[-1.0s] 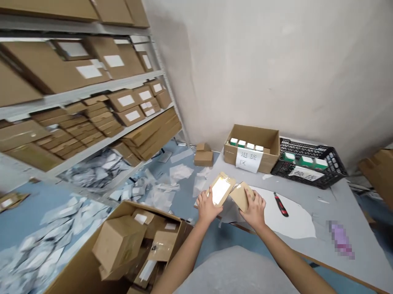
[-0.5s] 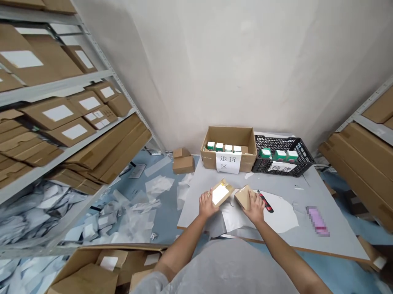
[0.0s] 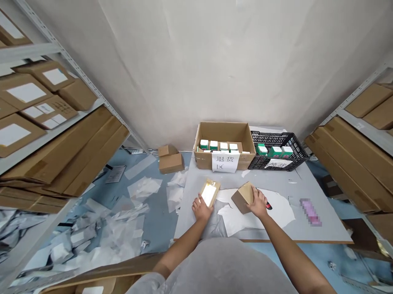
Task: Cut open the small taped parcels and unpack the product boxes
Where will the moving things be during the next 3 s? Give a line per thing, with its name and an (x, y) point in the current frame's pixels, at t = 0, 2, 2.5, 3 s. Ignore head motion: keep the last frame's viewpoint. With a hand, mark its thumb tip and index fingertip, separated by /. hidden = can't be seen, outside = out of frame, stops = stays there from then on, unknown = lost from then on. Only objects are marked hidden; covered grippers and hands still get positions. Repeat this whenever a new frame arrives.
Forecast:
right hand: (248, 203)/(253, 187) (245, 192)/(244, 192) (249, 198)/(249, 194) (250, 201)/(248, 193)

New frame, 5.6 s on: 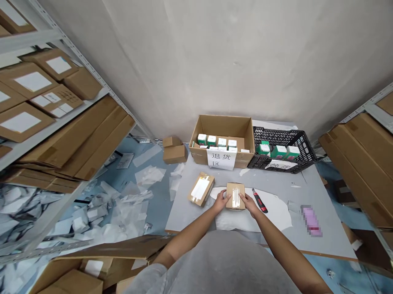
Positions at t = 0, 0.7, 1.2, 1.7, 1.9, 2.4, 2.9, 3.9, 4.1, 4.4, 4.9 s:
red and black utility knife: (260, 202) (260, 202) (260, 202) (260, 202) (260, 202) (260, 202) (260, 202) (260, 202) (259, 201) (257, 199) (257, 191)
left hand: (231, 194)/(228, 189) (226, 197)/(226, 196) (230, 205)/(227, 192) unknown
right hand: (238, 195)/(236, 191) (236, 201)/(237, 191) (237, 204)/(238, 192) (236, 196)/(235, 192) (237, 202)/(238, 191) (237, 204)/(236, 198) unknown

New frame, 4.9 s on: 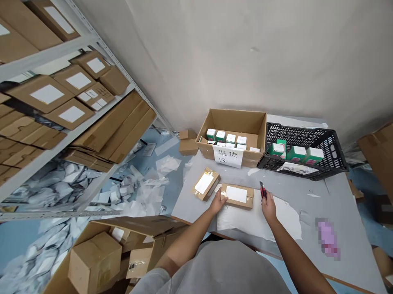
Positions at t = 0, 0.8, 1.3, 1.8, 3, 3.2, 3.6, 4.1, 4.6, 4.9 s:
red and black utility knife: (263, 194) (234, 196) (235, 196) (236, 196) (260, 202) (260, 204) (271, 209) (268, 210) (256, 204) (256, 205)
right hand: (263, 197)/(262, 189) (233, 196)/(231, 195) (233, 198)/(231, 196) (238, 197)/(234, 196) (253, 202)/(251, 199) (255, 203)/(252, 200) (269, 208)/(262, 206) (265, 203)/(264, 204) (247, 195)/(254, 198) (248, 197)/(253, 199)

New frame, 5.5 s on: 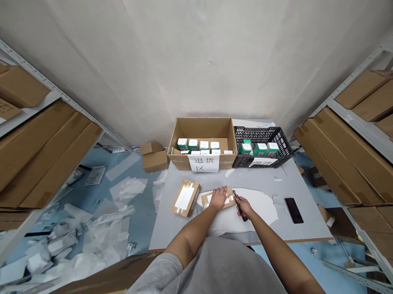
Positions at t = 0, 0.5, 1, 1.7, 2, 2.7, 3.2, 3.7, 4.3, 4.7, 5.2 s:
red and black utility knife: (240, 207) (238, 209) (253, 206) (253, 212) (254, 215) (254, 215) (252, 213) (250, 207) (242, 211) stops
left hand: (228, 196)/(228, 186) (228, 196)/(227, 186) (228, 196)/(227, 186) (231, 199)/(231, 189) (247, 201)/(251, 190) (255, 213)/(259, 207) (233, 197)/(235, 189) (231, 199)/(228, 190) stops
right hand: (235, 197)/(235, 201) (234, 198)/(234, 202) (249, 206)/(250, 208) (253, 216)/(253, 213) (262, 214)/(264, 206) (282, 218)/(289, 213) (248, 215)/(248, 207) (252, 209)/(251, 206) (240, 200)/(240, 208) stops

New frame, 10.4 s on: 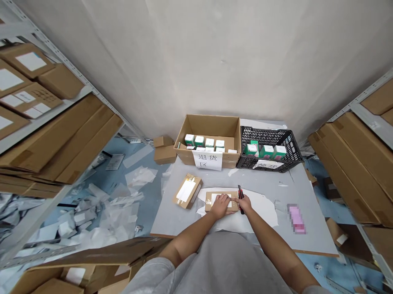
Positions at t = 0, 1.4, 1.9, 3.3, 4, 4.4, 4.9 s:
red and black utility knife: (241, 198) (245, 212) (245, 212) (246, 218) (251, 212) (238, 192) (238, 193)
left hand: (234, 212)/(232, 201) (236, 206)/(232, 201) (235, 203)/(234, 201) (235, 201)/(234, 201) (230, 208)/(229, 197) (220, 213)/(222, 201) (218, 199)/(223, 192)
right hand: (232, 197)/(239, 197) (242, 208)/(240, 210) (241, 208)/(241, 210) (240, 210)/(240, 212) (245, 204)/(245, 207) (231, 198)/(236, 192) (231, 201)/(235, 193)

